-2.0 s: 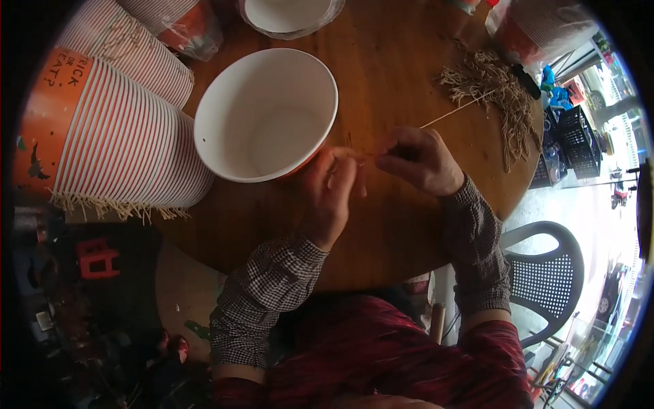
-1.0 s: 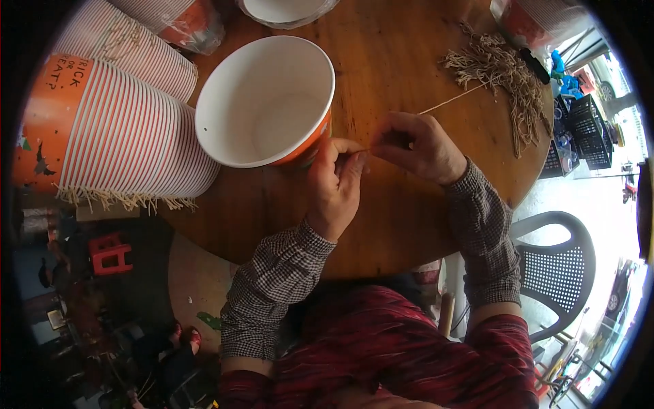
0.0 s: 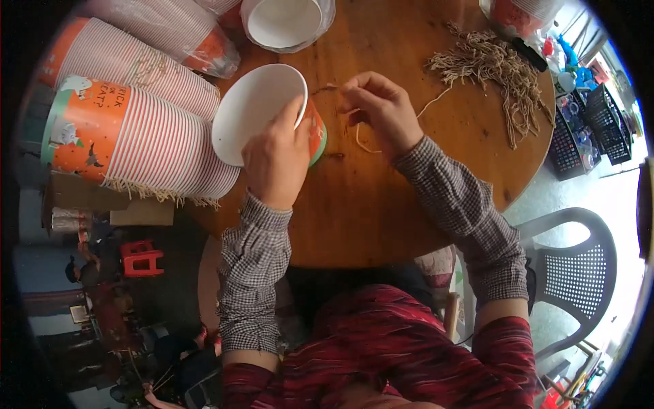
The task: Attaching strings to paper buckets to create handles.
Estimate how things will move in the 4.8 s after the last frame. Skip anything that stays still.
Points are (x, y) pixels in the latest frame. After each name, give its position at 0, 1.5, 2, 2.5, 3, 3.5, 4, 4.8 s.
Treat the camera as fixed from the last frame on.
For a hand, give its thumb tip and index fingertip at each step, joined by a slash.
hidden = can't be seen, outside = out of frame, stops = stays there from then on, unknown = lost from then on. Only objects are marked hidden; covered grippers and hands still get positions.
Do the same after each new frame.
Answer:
orange Halloween paper bucket: (268, 112) (283, 123) (276, 134) (277, 131) (278, 130) (271, 131) stops
piece of tan twine: (373, 150) (376, 163) (372, 167) (375, 170) (372, 167) (389, 157) stops
left hand: (310, 122)/(293, 97) (273, 173)/(273, 156) (273, 177)/(274, 163) (285, 180)/(289, 166) (288, 182)/(292, 168) (283, 165)/(284, 145) (287, 169)/(288, 145) (293, 168)/(292, 146)
right hand: (352, 93)/(348, 96) (311, 205)/(311, 196) (312, 208)/(306, 197) (328, 205)/(307, 196) (326, 210)/(313, 197) (319, 159)/(318, 159) (317, 159)/(316, 160) (322, 155)/(320, 157)

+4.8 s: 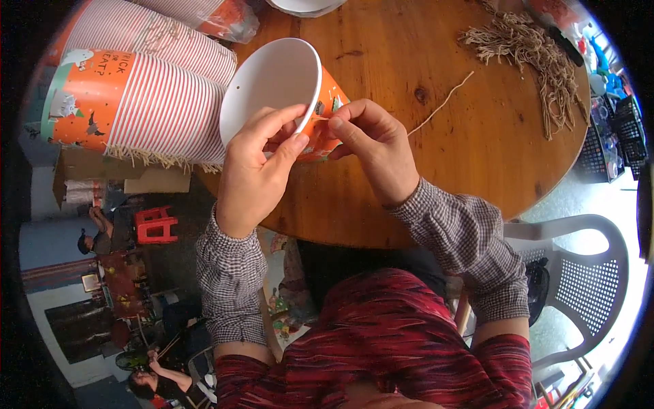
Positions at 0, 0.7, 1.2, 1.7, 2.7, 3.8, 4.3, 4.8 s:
orange Halloween paper bucket: (284, 97) (285, 97) (287, 98) (284, 96) (269, 139) (269, 220) (273, 229) (276, 230)
piece of tan twine: (414, 131) (410, 133) (412, 133) (411, 133) (406, 151) (425, 184) (421, 256) (369, 250)
left hand: (304, 135)/(304, 110) (303, 134)/(303, 109) (309, 136)/(310, 112) (305, 140)/(302, 134) (317, 183)/(303, 139) (337, 209)/(339, 203) (346, 207)/(348, 200) (343, 197)/(352, 196)
right hand: (338, 122)/(335, 124) (328, 130)/(330, 132) (331, 126)/(332, 130) (327, 140)/(332, 128) (324, 164)/(316, 157) (335, 197)/(349, 200) (354, 190)/(350, 163) (376, 204)/(369, 181)

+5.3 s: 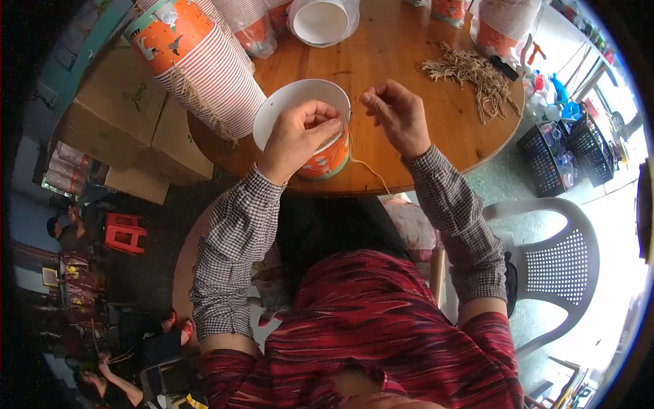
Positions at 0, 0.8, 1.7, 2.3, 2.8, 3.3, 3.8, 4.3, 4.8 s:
left hand: (340, 118)/(342, 121) (336, 112)/(346, 117) (330, 110)/(330, 110) (334, 117)/(334, 111) (331, 119)/(332, 119) (324, 106)/(335, 108) (330, 110)/(337, 110) (331, 109)/(336, 108) (330, 116)/(330, 116)
right hand: (365, 97)/(366, 99) (342, 108)/(348, 105) (345, 122)/(350, 118) (348, 119)/(350, 117) (346, 123)/(347, 117) (344, 116)/(343, 106) (349, 107)/(346, 109) (353, 112)/(350, 117) (358, 114)/(358, 121)

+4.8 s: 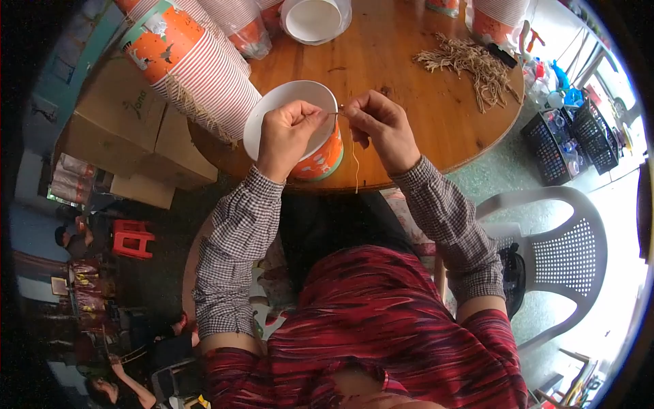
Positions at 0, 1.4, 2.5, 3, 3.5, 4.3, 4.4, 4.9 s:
orange Halloween paper bucket: (294, 129) (290, 122) (315, 118) (301, 208) (343, 239) stops
piece of tan twine: (354, 151) (378, 111) (379, 152) (352, 268) (324, 274) (344, 281) (336, 295) (329, 281)
left hand: (322, 112)/(323, 113) (329, 140)/(325, 136) (316, 145)/(315, 142) (276, 255)/(280, 255) (306, 268)/(309, 263) (329, 285)/(323, 282) (334, 289)/(327, 286) (313, 282)/(318, 285)
right hand: (350, 109)/(351, 115) (426, 83)/(418, 68) (468, 179)/(443, 163) (421, 252)/(404, 245) (359, 249)/(345, 242) (370, 261)/(362, 241) (351, 290)/(341, 263) (339, 284)/(338, 274)

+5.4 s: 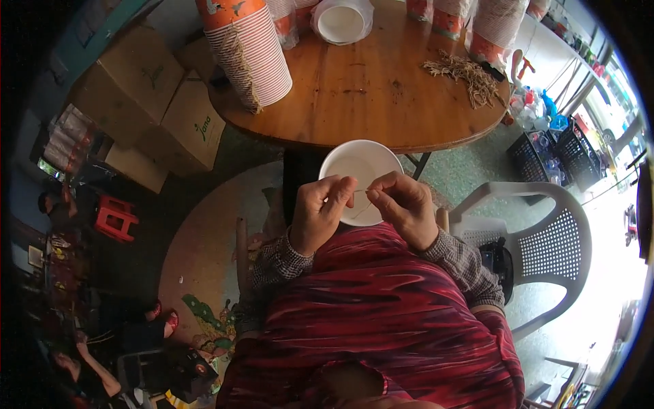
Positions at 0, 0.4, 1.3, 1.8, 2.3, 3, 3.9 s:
orange Halloween paper bucket: (362, 180) (362, 180) (362, 180) (362, 180) (362, 180) (350, 182) (340, 175)
piece of tan twine: (361, 192) (364, 193) (360, 195) (378, 204) (370, 202) hidden (314, 188)
left hand: (352, 179)/(351, 196) (357, 185)/(349, 183) (358, 182)/(353, 187) (373, 202)/(371, 198) (373, 205)/(377, 196) (384, 214)/(376, 203) (348, 208)/(339, 186)
right hand: (374, 194)/(374, 193) (375, 195)/(374, 195) (367, 194)/(369, 189) (384, 200)/(383, 202) (494, 129)/(484, 123) (363, 104)/(360, 107) (369, 190)/(367, 188)

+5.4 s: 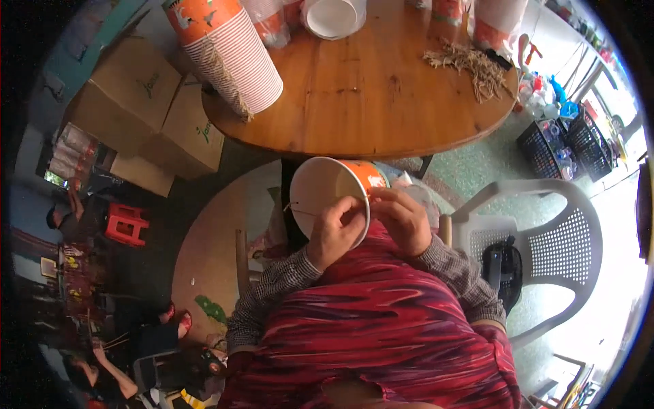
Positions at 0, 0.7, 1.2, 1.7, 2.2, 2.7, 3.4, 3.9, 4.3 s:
orange Halloween paper bucket: (337, 197) (329, 187) (329, 184) (333, 183) (355, 179) (352, 176) (344, 177) (335, 181) (334, 181)
piece of tan twine: (307, 213) (331, 184) (334, 174) (343, 170) (364, 170) (363, 188) (351, 173) (344, 170) (346, 175)
left hand: (366, 213)/(366, 207) (332, 200)/(332, 195) (338, 207)/(336, 195) (352, 211)/(352, 209) (351, 210)/(352, 210) (347, 208)/(348, 205) (340, 205)/(343, 207) stops
right hand: (381, 214)/(378, 204) (350, 199)/(349, 195) (350, 199)/(351, 199) (361, 196)/(359, 189) (363, 195)/(365, 193) (354, 182)/(373, 164) (357, 166)/(357, 151) (355, 203)/(350, 189) (364, 184)/(367, 181)

